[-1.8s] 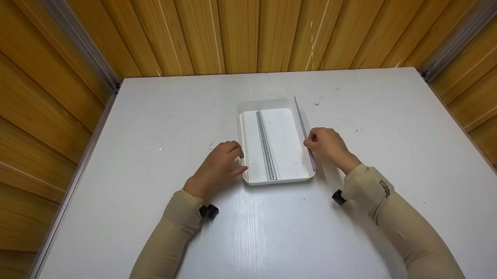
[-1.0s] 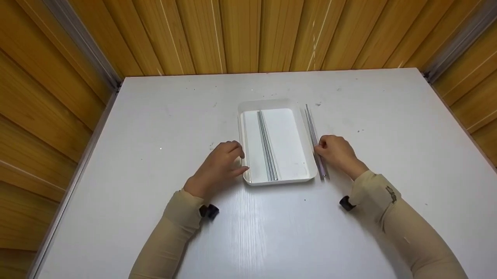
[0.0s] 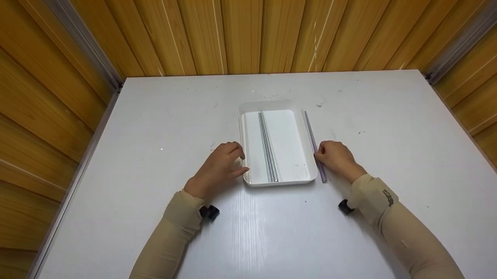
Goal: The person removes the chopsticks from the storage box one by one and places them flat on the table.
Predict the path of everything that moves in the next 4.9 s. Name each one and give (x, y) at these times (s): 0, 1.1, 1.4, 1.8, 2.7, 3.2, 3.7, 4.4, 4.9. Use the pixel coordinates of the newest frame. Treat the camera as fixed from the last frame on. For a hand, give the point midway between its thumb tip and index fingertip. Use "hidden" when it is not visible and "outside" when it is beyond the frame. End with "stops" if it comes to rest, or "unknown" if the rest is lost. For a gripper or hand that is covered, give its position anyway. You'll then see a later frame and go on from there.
right hand: (324, 159) (326, 155) (325, 153) (320, 149) (304, 150) (298, 152) (291, 155) (284, 161) (282, 162)

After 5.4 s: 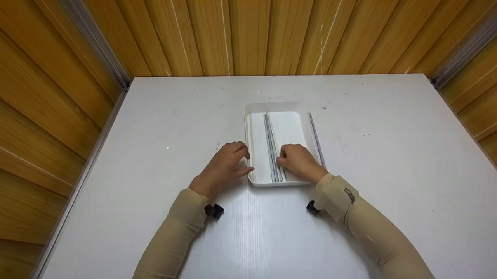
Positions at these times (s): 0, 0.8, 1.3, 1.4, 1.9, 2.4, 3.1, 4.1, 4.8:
clear whitish chopstick: (276, 147) (276, 147) (277, 147) (277, 147) (278, 146) (281, 146) (288, 141) (303, 138) (319, 140)
right hand: (286, 163) (286, 164) (285, 165) (285, 165) (286, 163) (290, 161) (299, 158) (314, 153) (329, 155)

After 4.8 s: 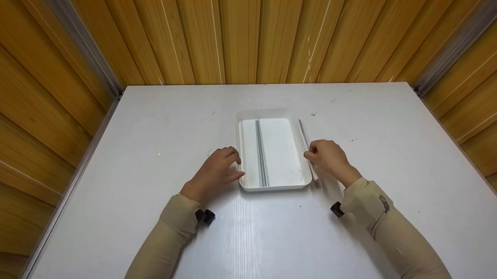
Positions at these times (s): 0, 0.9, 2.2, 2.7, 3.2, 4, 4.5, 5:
clear whitish chopstick: (308, 145) (315, 150) (316, 154) stops
right hand: (317, 159) (325, 165) (327, 168) (326, 169) (327, 170) (326, 169) (327, 163) (323, 157)

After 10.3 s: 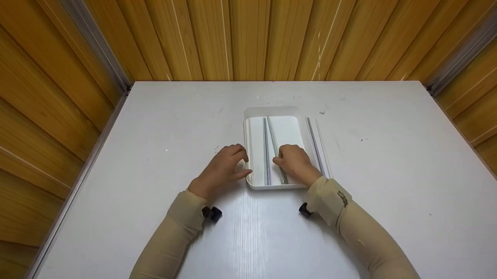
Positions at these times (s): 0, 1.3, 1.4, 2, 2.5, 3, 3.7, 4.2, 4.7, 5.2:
pale green chopstick: (276, 150) (290, 147) (291, 145) (301, 142) (307, 141) (315, 142) (324, 147) (330, 151) (333, 153) (334, 155)
right hand: (283, 163) (298, 159) (299, 159) (310, 158) (317, 157) (324, 159) (334, 163) (339, 166) (342, 168) (343, 169)

